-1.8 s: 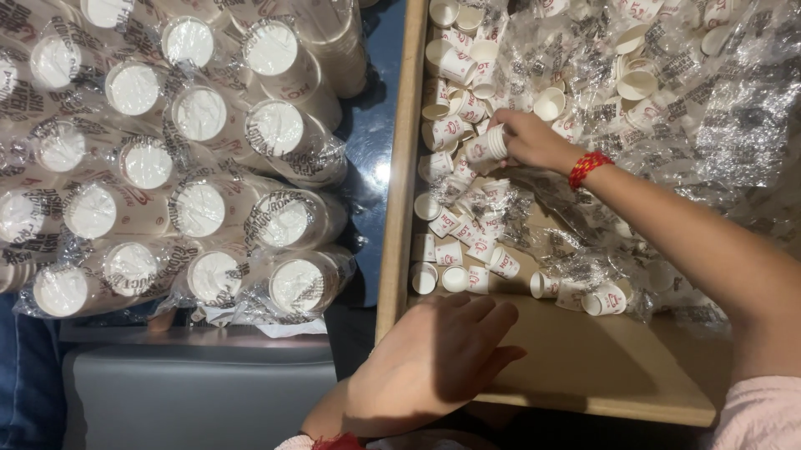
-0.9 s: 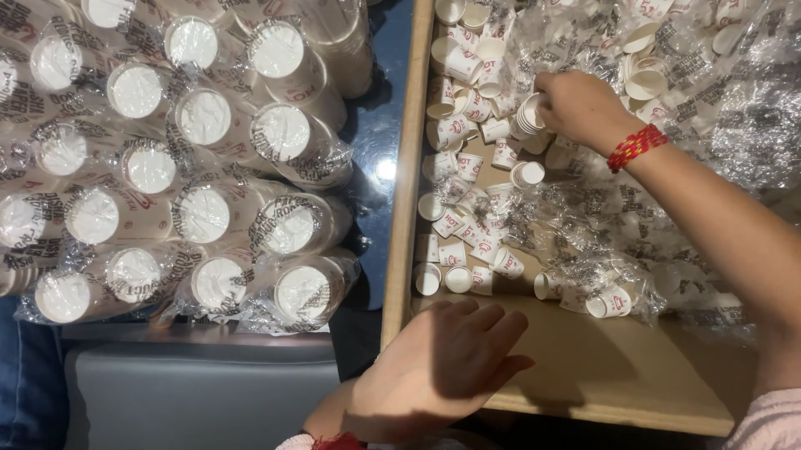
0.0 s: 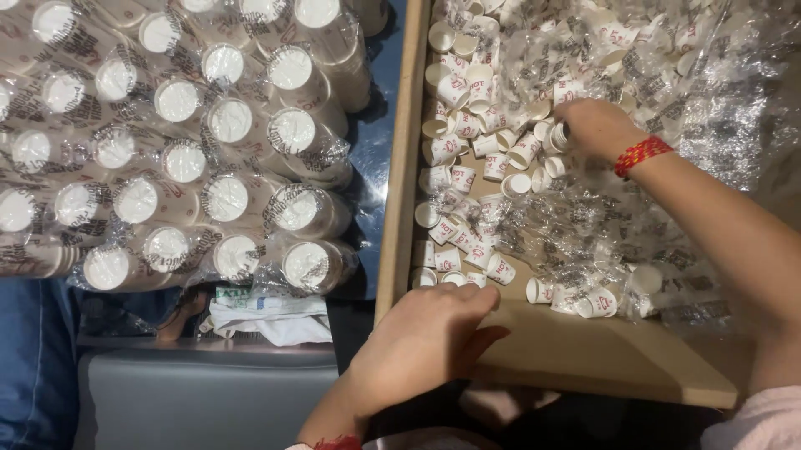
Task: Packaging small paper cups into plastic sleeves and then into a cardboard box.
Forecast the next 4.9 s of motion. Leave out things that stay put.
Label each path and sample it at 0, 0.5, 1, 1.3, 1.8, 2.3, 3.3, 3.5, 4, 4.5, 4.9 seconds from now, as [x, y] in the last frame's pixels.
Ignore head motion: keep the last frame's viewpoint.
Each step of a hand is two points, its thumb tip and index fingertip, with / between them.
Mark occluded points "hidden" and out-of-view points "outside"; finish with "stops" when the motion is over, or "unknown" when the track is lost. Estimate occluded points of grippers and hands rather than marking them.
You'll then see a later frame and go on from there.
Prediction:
stack of white HOT paper cups: [557, 135] [600, 123] [555, 141] [535, 161] [526, 158] [477, 251] [490, 274] [486, 274] [499, 264] [491, 279] [477, 294]
left hand: [503, 334]/[481, 315] [513, 316]/[487, 293] [508, 314]/[480, 292] [510, 312]/[479, 292] [505, 301]/[487, 247] [489, 277]/[484, 198] [484, 299]/[486, 235] [480, 298]/[480, 237] [498, 309]/[493, 219] [506, 310]/[484, 250] [501, 319]/[497, 255]
right hand: [572, 134]/[560, 118] [617, 127]/[609, 110] [573, 142]/[559, 119] [551, 169]/[525, 143] [531, 158]/[530, 149] [468, 237]/[452, 222] [530, 185]/[533, 172] [558, 208]/[545, 184] [542, 253]/[533, 242] [530, 280]/[534, 271] [508, 301]/[498, 284]

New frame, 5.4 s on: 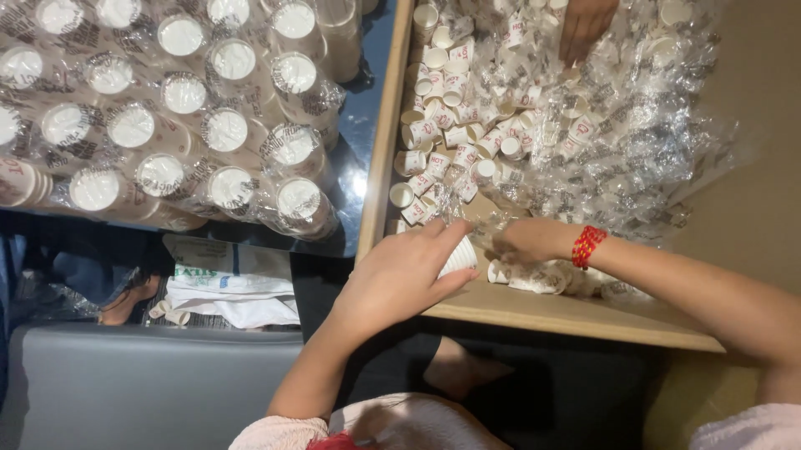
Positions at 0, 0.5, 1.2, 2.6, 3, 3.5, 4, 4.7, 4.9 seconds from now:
stack of white HOT paper cups: [458, 256] [460, 258] [466, 233] [484, 250] [495, 259] [497, 257] [531, 224] [447, 204] [450, 195]
left hand: [471, 273]/[462, 227] [474, 274]/[466, 227] [473, 260]/[460, 174] [661, 366]/[654, 284] [706, 360]/[625, 322] [710, 349]/[627, 316] [569, 276]/[524, 175] [458, 242]/[460, 171] [453, 236]/[459, 168]
right hand: [500, 260]/[501, 249] [499, 153]/[499, 149] [503, 225]/[502, 245] [479, 244]/[469, 211] [470, 241]/[461, 235] [477, 233]/[463, 230] [566, 180]/[515, 199] [477, 245]/[468, 245] [453, 212]/[444, 192]

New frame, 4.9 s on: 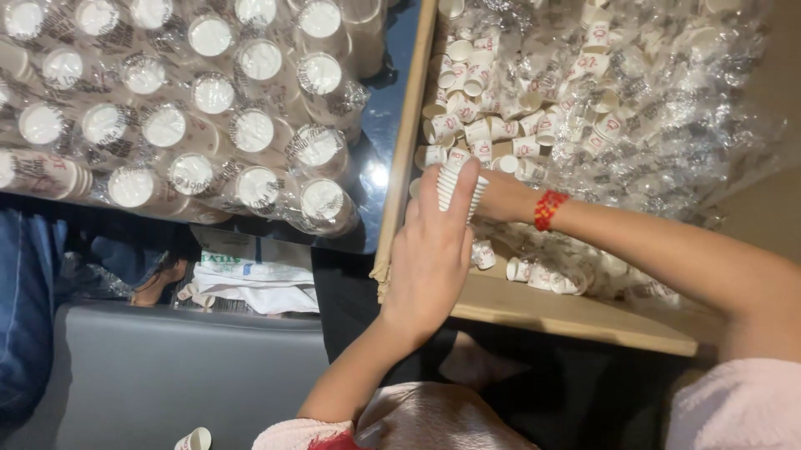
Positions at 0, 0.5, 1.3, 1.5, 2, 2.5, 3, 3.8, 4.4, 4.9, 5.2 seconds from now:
stack of white HOT paper cups: [461, 188] [454, 186] [482, 217] [495, 209] [430, 205] [433, 187] [452, 188] [474, 186] [439, 243] [269, 269] [353, 301]
left hand: [462, 229]/[471, 160] [467, 223]/[463, 148] [463, 250]/[496, 178] [471, 257]/[491, 180] [457, 221]/[408, 178] [458, 205]/[414, 154] [461, 215]/[439, 144] [490, 230]/[453, 157] [452, 295]/[441, 234] [296, 256]/[252, 244] [389, 299]/[339, 269]
right hand: [463, 202]/[454, 181] [456, 179]/[455, 172] [508, 224]/[506, 206] [533, 208]/[526, 169] [500, 179]/[498, 158] [429, 167]/[433, 158] [435, 181]/[440, 167] [515, 165]/[484, 171] [509, 239]/[483, 255] [503, 241]/[469, 230] [505, 192]/[485, 193]

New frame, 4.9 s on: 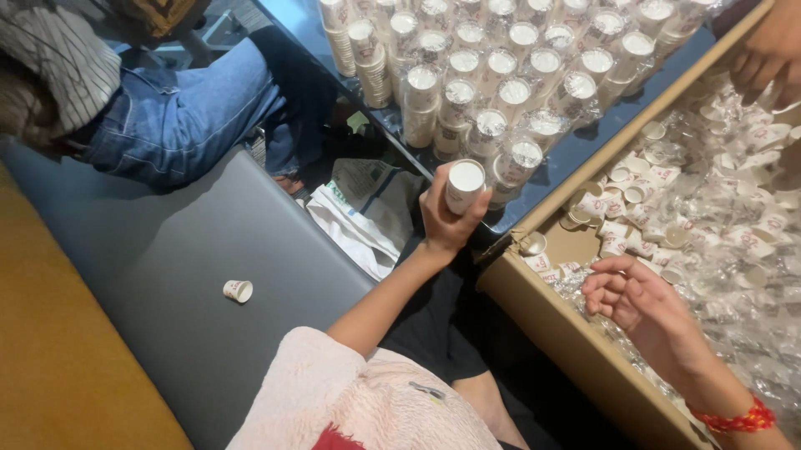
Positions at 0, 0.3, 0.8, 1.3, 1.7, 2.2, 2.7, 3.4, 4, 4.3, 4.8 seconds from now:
stack of white HOT paper cups: [463, 188] [513, 235] [608, 263] [564, 253] [568, 248] [594, 251] [611, 251] [614, 252] [614, 246] [596, 242] [580, 233]
short stack of HOT paper cups: hidden hidden hidden hidden hidden hidden [666, 244] [704, 267] [647, 237] hidden hidden
left hand: [488, 191]/[466, 167] [540, 249]/[522, 209] [627, 290]/[613, 252] [589, 278]/[581, 236] [596, 274]/[587, 226] [619, 276]/[609, 233] [633, 278]/[617, 239] [634, 286]/[622, 238] [603, 287]/[590, 213] [512, 250]/[507, 200] [427, 155]/[376, 125]
right hand: [631, 282]/[595, 271] [636, 270]/[612, 266] [589, 307]/[582, 286] [583, 225]/[581, 213] [584, 220]/[591, 220] [565, 236]/[570, 222] [680, 250]/[668, 239] [664, 283]/[682, 231] [589, 272]/[673, 215] [567, 254]/[673, 215] [548, 226]/[648, 213]

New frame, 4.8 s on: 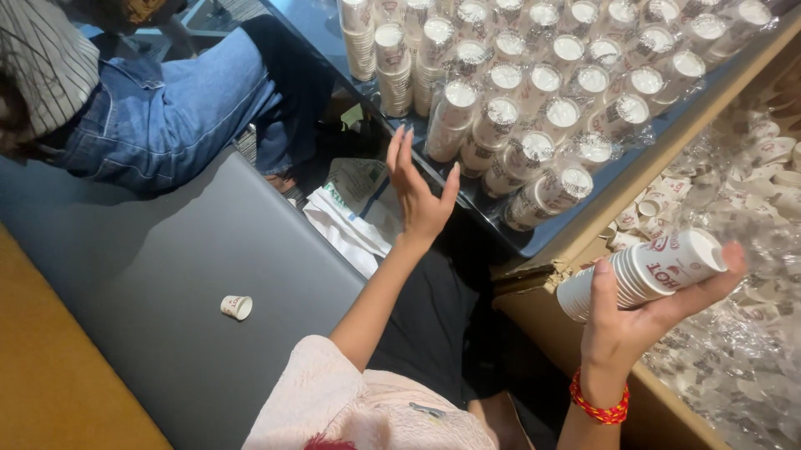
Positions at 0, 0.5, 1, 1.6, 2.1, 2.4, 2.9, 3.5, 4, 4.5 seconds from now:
stack of white HOT paper cups: [638, 275] [644, 274] [642, 269] [638, 284] [645, 307] [654, 308] [657, 310] [597, 299] [585, 301] [578, 289]
tall upside-down stack of paper cups: [451, 121] [421, 97] [378, 45] [341, 0] outside outside stops
tall upside-down stack of paper cups: [393, 69] [393, 69] outside outside outside stops
left hand: [456, 167]/[406, 133] [436, 127]/[360, 74] [400, 78]/[335, 27] [367, 47]/outside [359, 38]/outside [366, 44]/[281, 9] [579, 351]/[588, 272] [578, 340]/[571, 277] [571, 331]/[559, 277] [585, 312]/[585, 254]
right hand: [598, 262]/[725, 264] [597, 267]/[728, 270] [602, 266]/[735, 262] [597, 278]/[718, 273] [604, 295]/[720, 280] [608, 301]/[721, 290] [610, 301]/[745, 304] [561, 334]/[661, 293] [535, 313]/[636, 298] [682, 360]/[787, 321]

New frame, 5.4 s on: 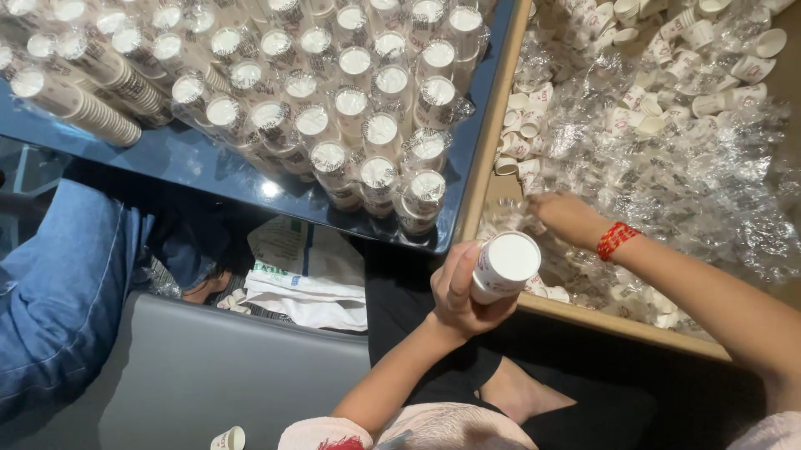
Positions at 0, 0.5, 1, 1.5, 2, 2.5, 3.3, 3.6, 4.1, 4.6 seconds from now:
stack of white HOT paper cups: [504, 266] [527, 296] outside outside outside outside outside outside outside outside
clear plastic sleeve: [532, 200] [648, 169] [660, 254] [682, 378] [655, 389] [685, 368] [729, 420] [707, 406] [705, 391] [734, 412]
left hand: [521, 285]/[472, 252] [545, 329]/[519, 246] outside/[673, 432] outside outside outside outside outside outside/[604, 440] outside
right hand: [547, 219]/[536, 217] [677, 230]/[664, 207] [701, 336]/[705, 299] [707, 449]/[702, 413] outside/[668, 426] outside outside outside outside outside

